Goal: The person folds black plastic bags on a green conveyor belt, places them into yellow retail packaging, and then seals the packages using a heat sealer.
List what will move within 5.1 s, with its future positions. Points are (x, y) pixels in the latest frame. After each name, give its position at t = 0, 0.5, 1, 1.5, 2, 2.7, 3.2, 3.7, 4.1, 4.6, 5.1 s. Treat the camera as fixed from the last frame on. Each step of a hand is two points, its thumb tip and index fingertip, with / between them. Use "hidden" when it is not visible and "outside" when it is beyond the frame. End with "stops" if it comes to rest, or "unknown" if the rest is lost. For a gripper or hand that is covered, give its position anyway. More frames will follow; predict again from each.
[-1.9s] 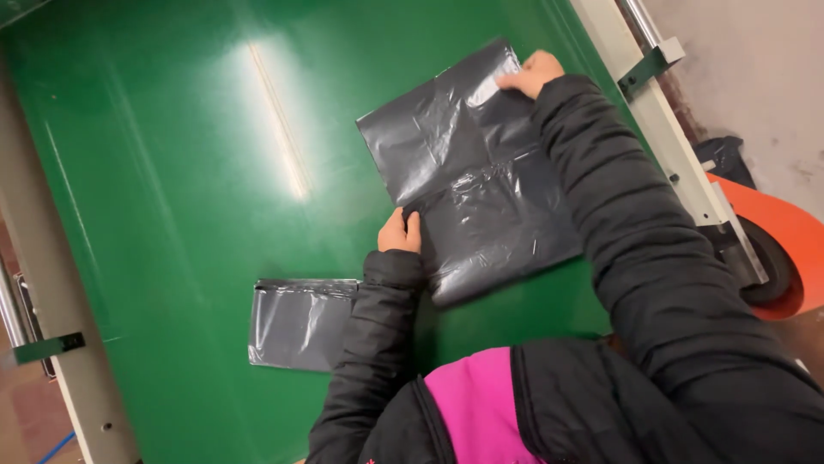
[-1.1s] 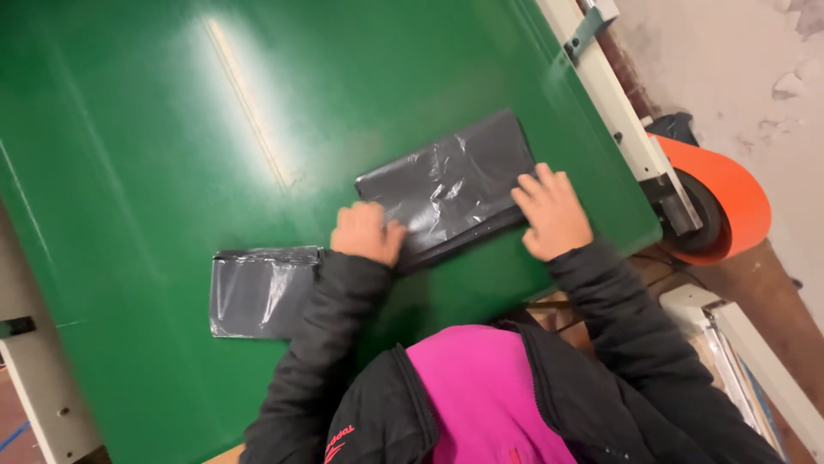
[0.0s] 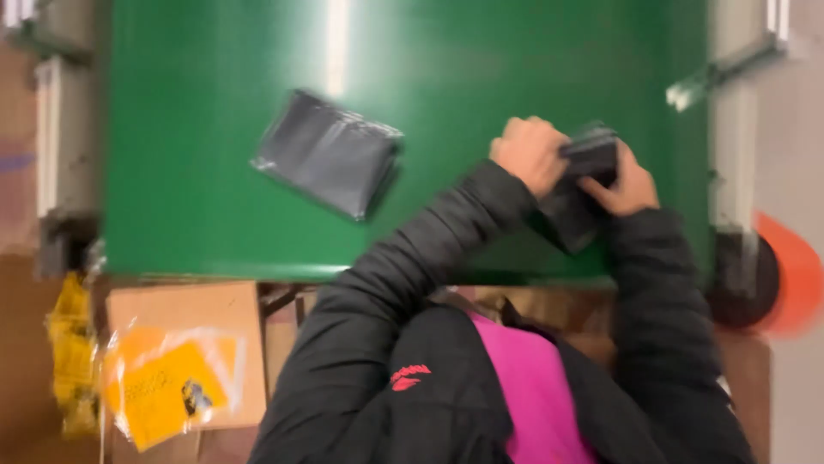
folded black plastic bags: (579, 187) (554, 180) (536, 176) (559, 265) (547, 255) (477, 236) (480, 287) hidden hidden hidden hidden
folded black plastic bags: (328, 152) (328, 152) (328, 152) (328, 152) (328, 152) (328, 152) (328, 152) (347, 167) (342, 189) (384, 181) (390, 236)
yellow printed retail package: (161, 393) (151, 402) (163, 372) (427, 175) (471, 146) (464, 135) (483, 224) (500, 184) (502, 169) stops
yellow printed retail package: hidden hidden hidden (182, 392) (182, 392) (182, 392) (182, 392) (182, 392) (182, 392) (179, 398) (162, 241)
left hand: (564, 158)/(565, 147) (227, 351)/(220, 352) (173, 364)/(177, 362) (488, 197)/(488, 195) (515, 194)/(511, 186) (430, 201)/(416, 193) (436, 267)/(428, 261) (314, 143)/(286, 121) (223, 249)/(211, 245) (226, 363)/(223, 367) (239, 243)/(242, 236)

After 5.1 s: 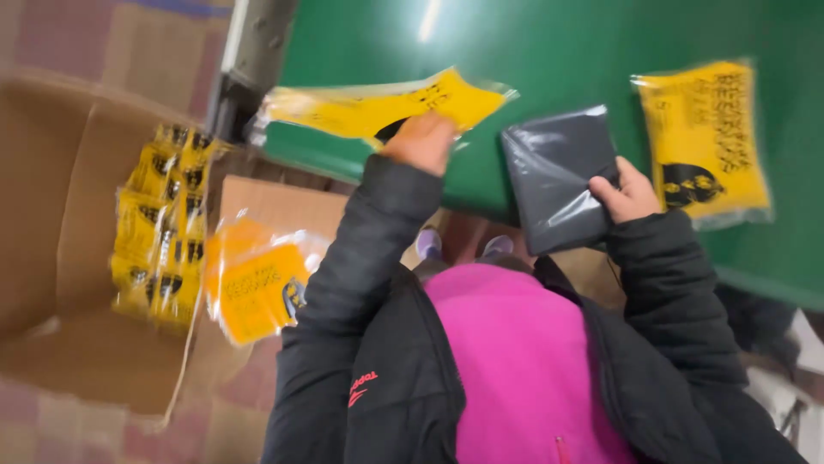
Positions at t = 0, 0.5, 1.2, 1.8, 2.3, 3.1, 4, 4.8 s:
folded black plastic bags: (561, 178) (565, 200) (513, 180) (504, 222) hidden hidden hidden hidden
yellow printed retail package: (393, 110) (505, 61) (528, 55) (527, 150) outside outside outside outside
left hand: (442, 138)/(451, 130) (522, 125)/(517, 119) (482, 132)/(468, 125) (465, 205)/(459, 199) (823, 269)/outside (778, 453)/(769, 449) (768, 446)/(771, 433) (755, 436)/(756, 426)
right hand: (595, 178)/(596, 166) (600, 208)/(601, 189) (565, 134)/(574, 126) (575, 199)/(574, 207) (816, 302)/(814, 300) outside outside outside

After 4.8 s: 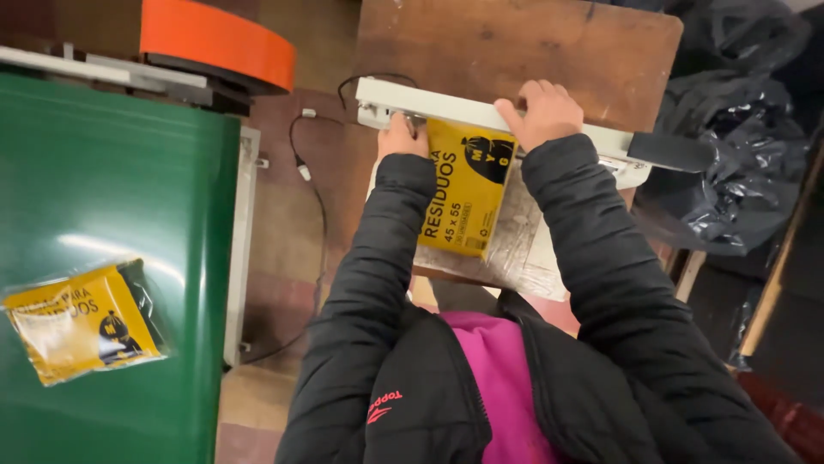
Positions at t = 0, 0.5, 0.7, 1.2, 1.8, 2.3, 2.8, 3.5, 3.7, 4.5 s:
yellow printed retail package: (85, 322) (85, 322) (66, 340) (129, 317) (184, 206) outside (450, 44) stops
yellow printed retail package: (463, 188) (452, 197) (452, 197) (452, 197) (452, 197) (452, 197) (452, 197) (445, 191) stops
white heat sealer arm: (534, 125) (488, 127) (492, 128) (504, 139) (513, 135) (529, 129) (536, 126) (511, 127) (505, 129) (508, 137)
left hand: (422, 128)/(409, 131) (248, 195)/(242, 192) (104, 270)/(90, 254) (126, 281)/(114, 261) (96, 176)/(79, 185) outside (524, 26)/outside (428, 186)/(384, 160) (428, 186)/(388, 169) (428, 191)/(414, 181)
right hand: (502, 102)/(525, 102) (515, 128)/(526, 124) (515, 126)/(525, 119) (498, 124)/(514, 117) (482, 117)/(503, 113) (478, 116)/(501, 112) (484, 120)/(507, 114) (476, 119)/(496, 114) (477, 119)/(496, 117) (493, 105)/(502, 104)

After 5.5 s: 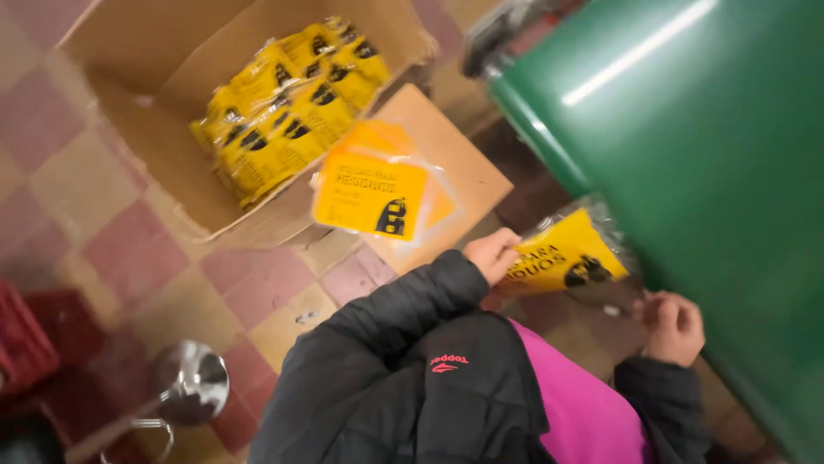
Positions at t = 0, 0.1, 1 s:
yellow printed retail package: (560, 255) (499, 218) hidden
thin clear plastic offcut strip: (603, 307) (564, 293) (585, 235)
left hand: (517, 257)/(518, 246) (451, 227)/(451, 220) (464, 89)/(461, 60)
right hand: (671, 298)/(663, 297) (621, 291)/(614, 294) (618, 282)/(612, 281)

